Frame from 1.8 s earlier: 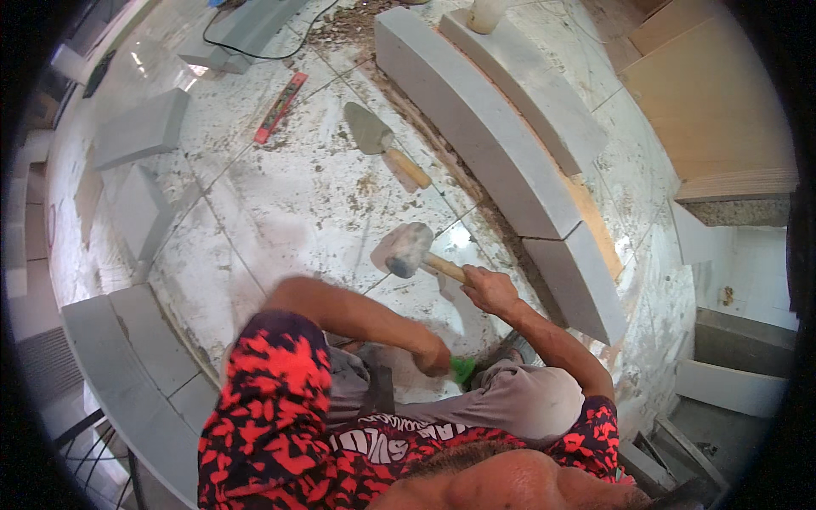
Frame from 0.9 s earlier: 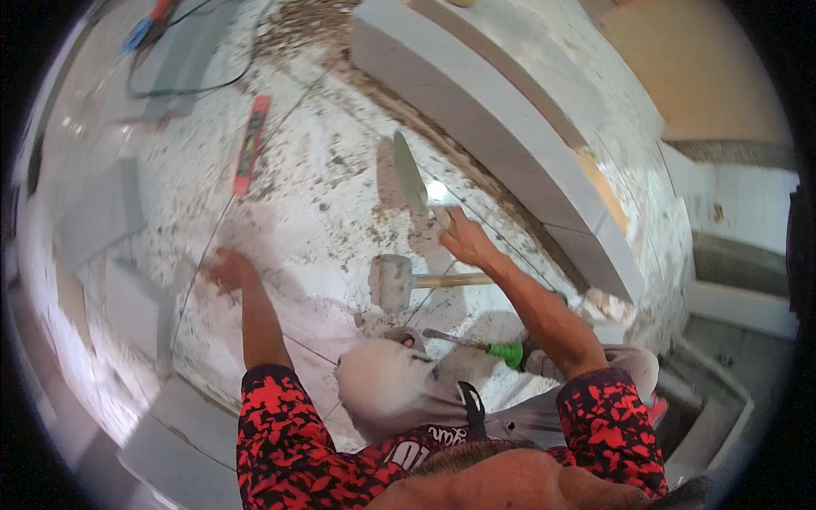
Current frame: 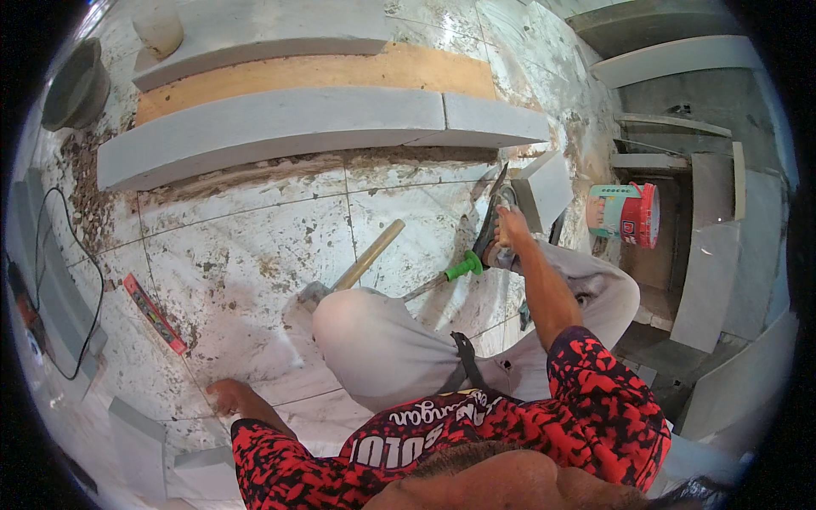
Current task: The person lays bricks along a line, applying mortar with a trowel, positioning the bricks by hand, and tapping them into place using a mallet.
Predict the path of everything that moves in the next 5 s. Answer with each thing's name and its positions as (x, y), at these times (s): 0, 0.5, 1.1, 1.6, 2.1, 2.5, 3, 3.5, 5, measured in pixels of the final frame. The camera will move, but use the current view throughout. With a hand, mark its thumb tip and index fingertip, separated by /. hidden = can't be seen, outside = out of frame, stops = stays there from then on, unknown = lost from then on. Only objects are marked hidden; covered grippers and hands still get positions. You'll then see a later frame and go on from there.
trowel with wooden handle: (496, 198) (493, 201) (379, 188) (280, 202) (200, 216) (170, 230) (196, 226) (190, 202) (179, 195)
left hand: (203, 388)/(220, 408) (204, 393)/(217, 415) (209, 387)/(223, 408) (212, 386)/(229, 407) (216, 384)/(231, 405) (217, 384)/(229, 405) (214, 381)/(226, 404) stops
right hand: (497, 206)/(500, 209) (493, 197)/(495, 197) (384, 209)/(389, 211) (278, 224)/(289, 221) (189, 241)/(208, 234) (171, 242)/(182, 241) (253, 245)/(245, 217) (244, 210)/(227, 190) (228, 207)/(211, 189)

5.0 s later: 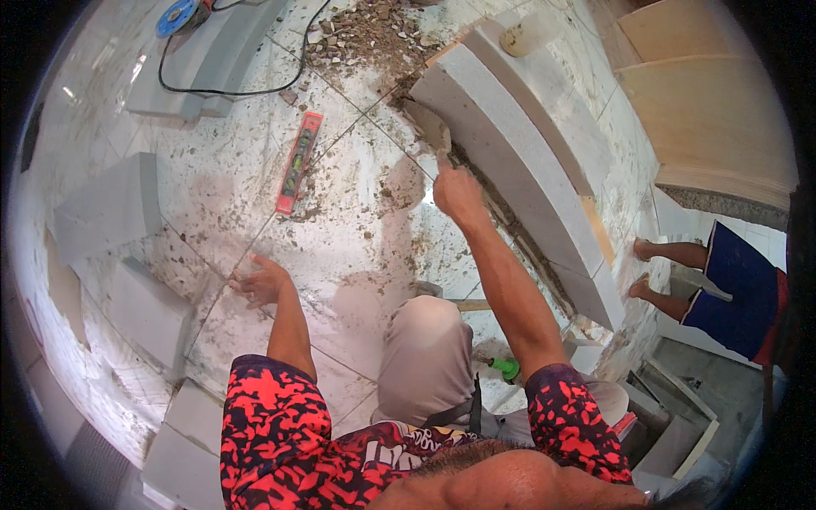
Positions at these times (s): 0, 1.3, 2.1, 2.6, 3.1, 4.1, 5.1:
trowel with wooden handle: (435, 136) (478, 189) (531, 262) (575, 323) (561, 330) (553, 304) (511, 255)
left hand: (253, 257)/(234, 276) (245, 257)/(228, 281) (226, 251)/(213, 280) stops
right hand: (448, 183)/(447, 159) (483, 243)/(485, 215) (532, 299)/(534, 281) (577, 356)/(579, 345) (555, 348)/(549, 344) (546, 313)/(539, 305) (509, 276)/(497, 270)

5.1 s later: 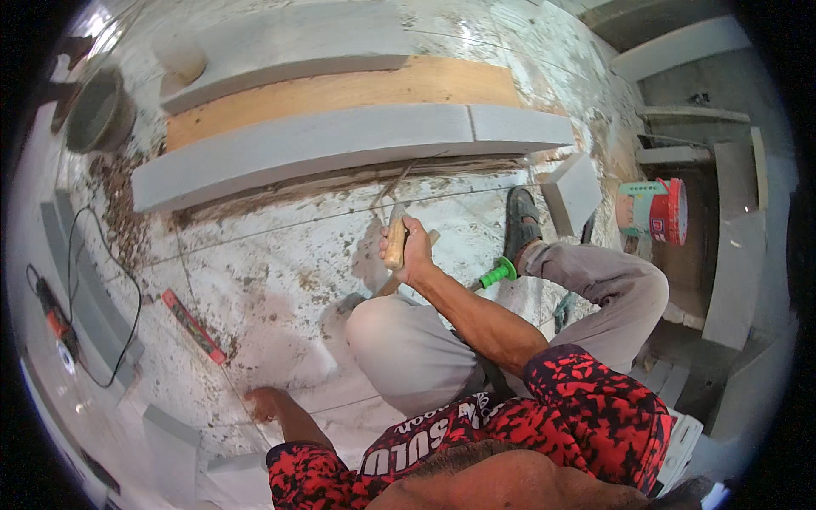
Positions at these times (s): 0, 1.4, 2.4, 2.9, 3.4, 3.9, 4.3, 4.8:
trowel with wooden handle: (389, 198) (278, 244) (217, 228) (190, 236) (235, 165) (261, 175) (230, 174) (276, 189)
left hand: (242, 397)/(257, 418) (256, 383)/(264, 408) stops
right hand: (406, 217)/(391, 224) (326, 263)/(319, 234) (248, 242)/(246, 221) (246, 270)/(235, 234) (271, 199)/(278, 214) (313, 225)/(321, 203) (294, 209)/(286, 163) (322, 214)/(309, 174)

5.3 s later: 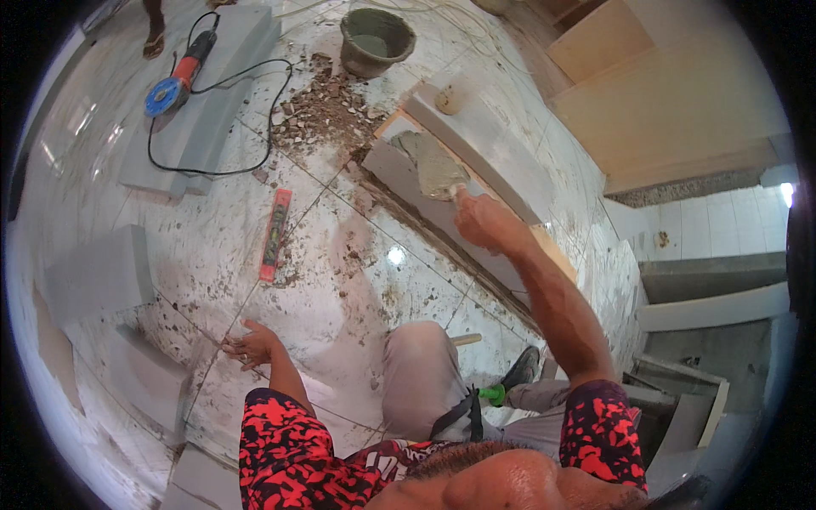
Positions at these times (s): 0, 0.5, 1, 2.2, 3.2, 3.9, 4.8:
trowel with wooden handle: (444, 177) (507, 263) (538, 318) (512, 260) (412, 198) (392, 109) (469, 100)
left hand: (242, 321)/(224, 341) (243, 318)/(223, 337) (225, 322)/(210, 344) (222, 476)/(226, 471) (374, 143)/(361, 159) (352, 62)/(339, 90) (396, 11)/(387, 19)
right hand: (461, 216)/(465, 203) (519, 300)/(522, 283) (570, 362)/(568, 339) (503, 287)/(506, 287) (413, 232)/(424, 225) (413, 136)/(411, 139) (460, 119)/(466, 124)

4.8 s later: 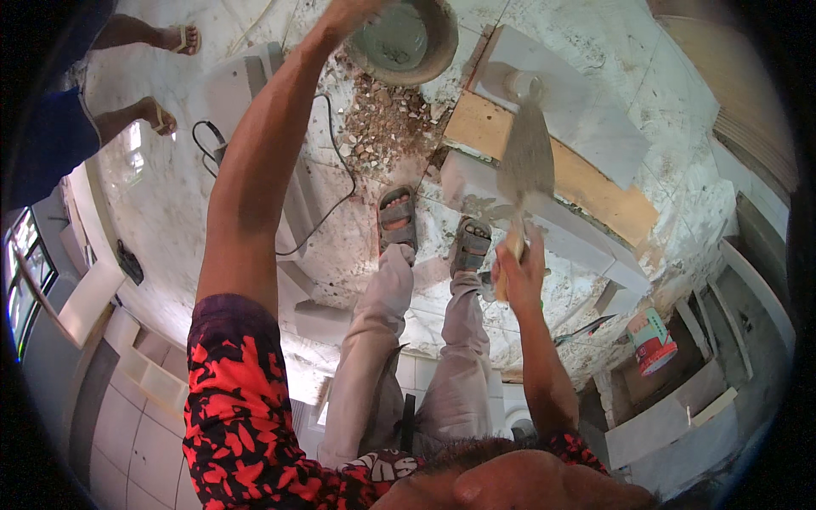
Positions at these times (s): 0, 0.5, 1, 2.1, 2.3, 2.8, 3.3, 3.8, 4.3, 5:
trowel with wooden handle: (525, 172) (573, 298) (584, 326) (525, 301) (506, 284) (468, 276) (496, 276) (503, 280) (505, 281) (506, 267)
mortar bucket: (400, 36) (364, 126) (376, 332) (467, 286) (469, 285) (469, 265) (490, 264) (494, 271) (494, 266) (463, 221)
left hand: outside (350, 131)/(335, 143) (360, 338)/(364, 342) (469, 306)/(467, 298) (449, 300)/(446, 292) (421, 272)/(435, 261) (456, 273)/(462, 265) (468, 281)/(468, 274) (469, 274)/(469, 264) (407, 232)/(419, 221)
right hand: (501, 246)/(515, 222) (544, 355)/(558, 332) (566, 365)/(576, 347) (547, 331)/(544, 314) (546, 310)/(535, 296) (502, 283)/(489, 274) (526, 287)/(516, 277) (523, 292)/(517, 281) (531, 295)/(529, 284) (539, 286)/(531, 272)

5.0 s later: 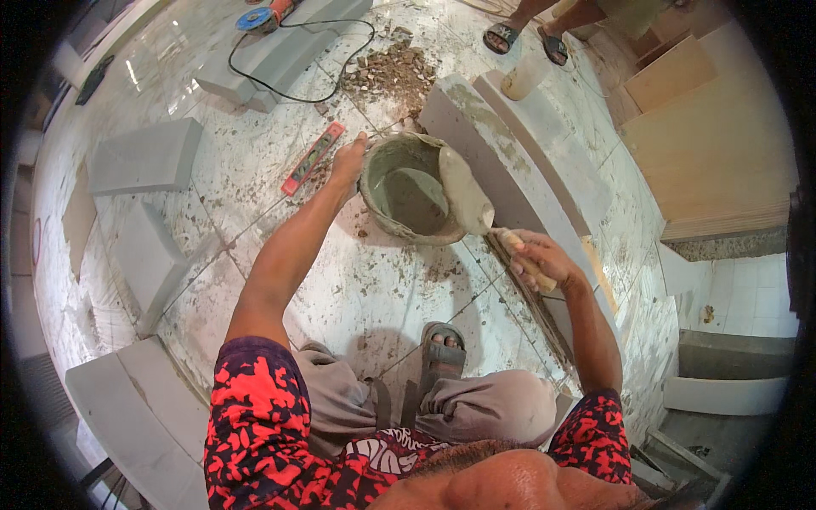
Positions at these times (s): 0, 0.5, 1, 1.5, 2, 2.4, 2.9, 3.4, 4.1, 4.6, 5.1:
trowel with wooden handle: (472, 204) (509, 121) (527, 135) (552, 186) (570, 217) (576, 231) (564, 219) (450, 244) (563, 236) (576, 229) (601, 266)
mortar bucket: (416, 189) (414, 193) (413, 195) (415, 194) (418, 196) (426, 197) (433, 203) (445, 215) (437, 205) stops
left hand: (361, 134)/(372, 152) (352, 146)/(363, 160) (352, 147)/(363, 164) (351, 148)/(360, 166) (351, 151)/(362, 168) (365, 149)/(376, 170) (381, 152)/(391, 167) (409, 163)/(407, 184) (387, 155)/(393, 172) stops
right hand: (519, 241)/(502, 239) (543, 144)/(541, 145) (560, 168)/(559, 159) (568, 242)/(576, 216) (573, 273)/(583, 249) (576, 292)/(589, 269) (559, 280)/(569, 255) (471, 258)/(469, 247) (583, 289)/(579, 279) (591, 282)/(599, 264) (594, 317)/(609, 298)

